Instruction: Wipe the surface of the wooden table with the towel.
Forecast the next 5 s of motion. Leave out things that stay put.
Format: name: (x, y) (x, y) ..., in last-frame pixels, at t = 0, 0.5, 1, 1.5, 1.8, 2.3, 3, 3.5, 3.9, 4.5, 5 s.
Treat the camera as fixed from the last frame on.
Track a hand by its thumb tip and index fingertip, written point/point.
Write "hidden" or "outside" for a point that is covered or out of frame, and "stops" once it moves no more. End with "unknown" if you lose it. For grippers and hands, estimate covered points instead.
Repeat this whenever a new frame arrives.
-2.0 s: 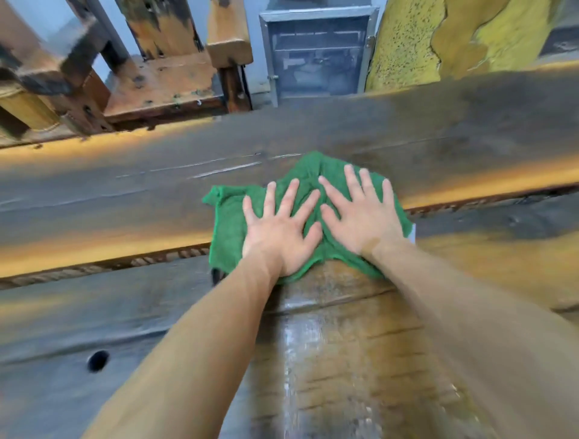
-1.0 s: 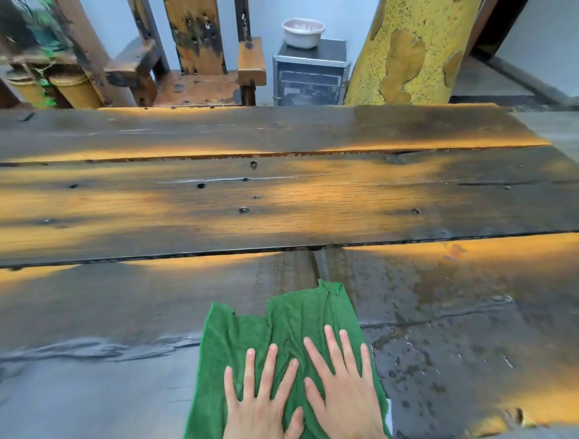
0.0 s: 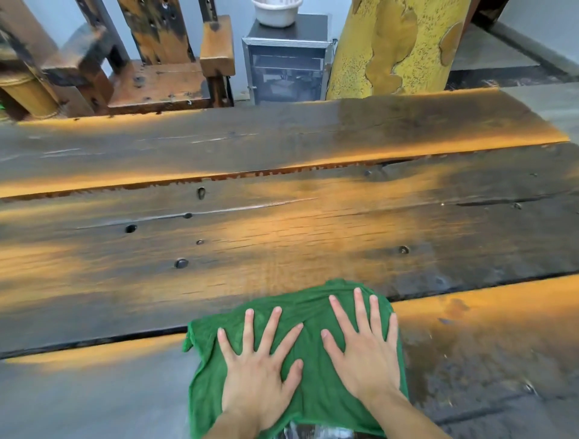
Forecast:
green towel: (297, 360) (303, 193) (302, 128) (304, 124) (311, 165) (315, 260) outside outside (376, 345) (357, 176) (349, 118)
left hand: (300, 359)/(296, 326) (306, 189)/(303, 172) (303, 122)/(299, 111) (305, 120)/(303, 108) (317, 167)/(311, 152) (318, 280)/(309, 255) outside outside (393, 351)/(376, 321) (363, 164)/(356, 148) (352, 112)/(351, 102)
right hand: (326, 323)/(337, 295) (321, 172)/(328, 155) (313, 115)/(318, 103) (314, 116)/(318, 107) (321, 160)/(323, 145) (326, 257)/(329, 239) outside outside (401, 314)/(406, 287) (373, 157)/(377, 142) (363, 105)/(365, 100)

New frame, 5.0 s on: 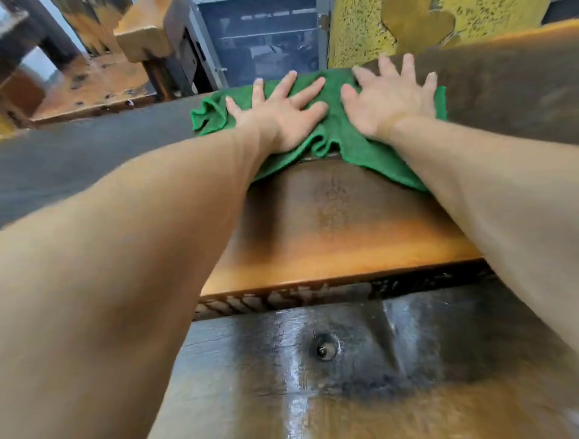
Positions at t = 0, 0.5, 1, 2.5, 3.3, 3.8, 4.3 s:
green towel: (321, 119) (335, 167) outside hidden (489, 334) (429, 151) (420, 76)
left hand: (321, 105)/(321, 80) (341, 151)/(338, 116) outside unknown
right hand: (348, 86)/(359, 72) (358, 146)/(355, 117) outside unknown

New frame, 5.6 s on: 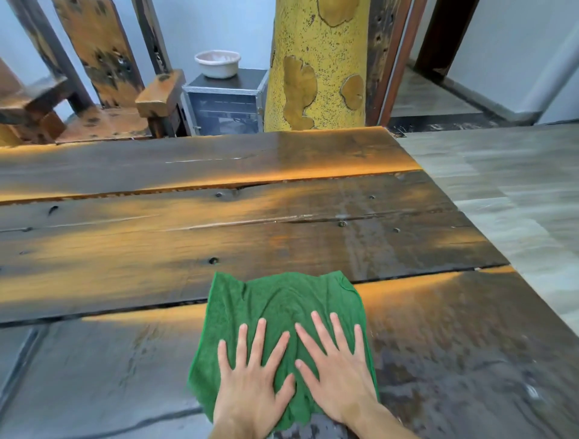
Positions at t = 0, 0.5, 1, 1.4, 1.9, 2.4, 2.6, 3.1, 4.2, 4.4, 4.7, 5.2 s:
green towel: (285, 346) outside (324, 375) (330, 261) (325, 172) (323, 140) (326, 145) (344, 185) outside outside outside (407, 294)
left hand: (287, 395)/(280, 349) outside/(298, 435) (335, 391)/(327, 355) (337, 256)/(330, 241) (328, 165)/(321, 155) (325, 136)/(321, 129) (329, 143)/(325, 134) (347, 185)/(342, 173) outside outside outside (416, 290)/(397, 270)
right hand: (300, 373)/(302, 337) outside (343, 380)/(346, 347) (340, 243)/(342, 231) (332, 160)/(333, 151) (330, 133)/(330, 127) (334, 140)/(334, 133) (351, 182)/(350, 170) outside outside outside (422, 270)/(418, 247)

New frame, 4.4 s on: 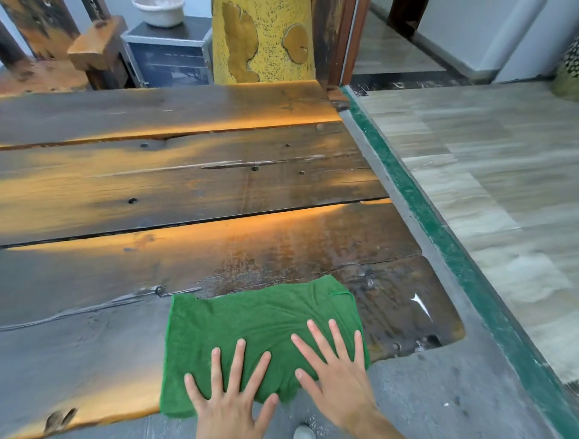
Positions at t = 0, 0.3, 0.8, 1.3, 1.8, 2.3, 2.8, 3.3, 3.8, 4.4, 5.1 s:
green towel: (264, 342) (279, 343) (297, 222) (292, 138) (289, 100) (297, 104) (315, 141) (334, 226) (353, 319) (369, 323) (333, 167)
left hand: (277, 395)/(266, 363) (294, 371)/(282, 336) (305, 218)/(296, 205) (295, 131)/(288, 120) (289, 92)/(284, 86) (300, 100)/(299, 92) (321, 146)/(316, 137) (342, 239)/(334, 219) (363, 363)/(350, 327) (394, 341)/(377, 314) (344, 157)/(337, 144)
right hand: (300, 374)/(299, 339) (312, 347)/(313, 317) (310, 203)/(313, 185) (300, 124)/(302, 113) (295, 90)/(296, 81) (306, 97)/(305, 91) (325, 145)/(324, 134) (346, 234)/(343, 216) (382, 333)/(376, 303) (407, 317)/(404, 291) (346, 151)/(348, 138)

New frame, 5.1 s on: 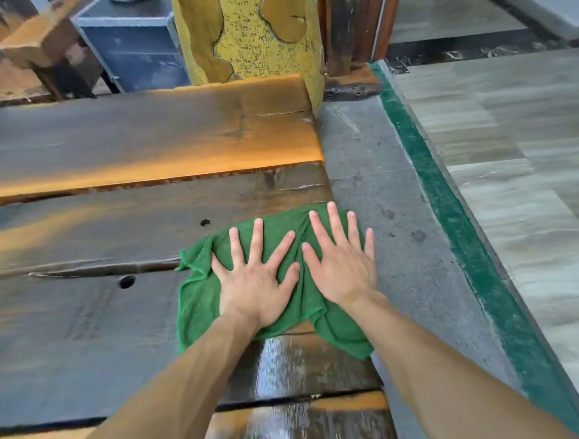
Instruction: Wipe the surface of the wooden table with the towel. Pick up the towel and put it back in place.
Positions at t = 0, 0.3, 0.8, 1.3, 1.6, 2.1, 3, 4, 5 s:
green towel: (276, 276) (271, 193) (263, 225) (225, 392) outside outside outside hidden hidden
left hand: (296, 261)/(290, 228) (287, 181)/(284, 159) (272, 232)/(269, 203) outside/(213, 370) outside outside outside unknown
right hand: (308, 241)/(318, 208) (297, 164)/(304, 142) (282, 215)/(286, 188) (243, 412)/(259, 354) outside outside outside unknown

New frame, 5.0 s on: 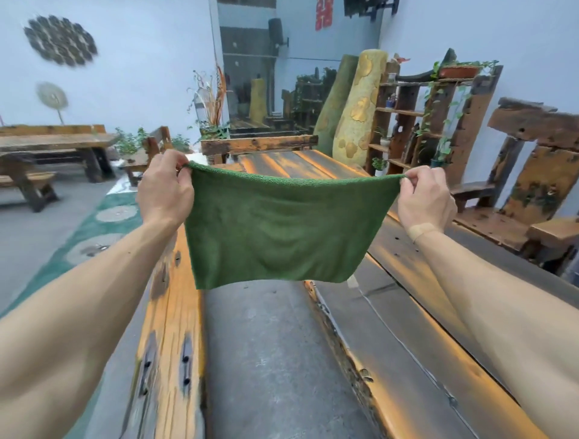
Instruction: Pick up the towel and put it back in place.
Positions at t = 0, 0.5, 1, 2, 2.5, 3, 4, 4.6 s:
green towel: (285, 228) (233, 228) (229, 204) (219, 159) (221, 149) (217, 138) (212, 129) (212, 130)
left hand: (183, 166)/(185, 161) (139, 188)/(143, 185) (159, 177)/(160, 176) (178, 146)/(179, 146) (188, 135)/(188, 136) (189, 128)/(189, 129) (191, 122)/(191, 123) (194, 126)/(195, 127)
right hand: (409, 175)/(408, 178) (322, 174)/(324, 176) (291, 163)/(292, 164) (257, 137)/(259, 139) (251, 128)/(252, 129) (242, 122)/(243, 123) (232, 120)/(232, 121) (229, 122)/(230, 123)

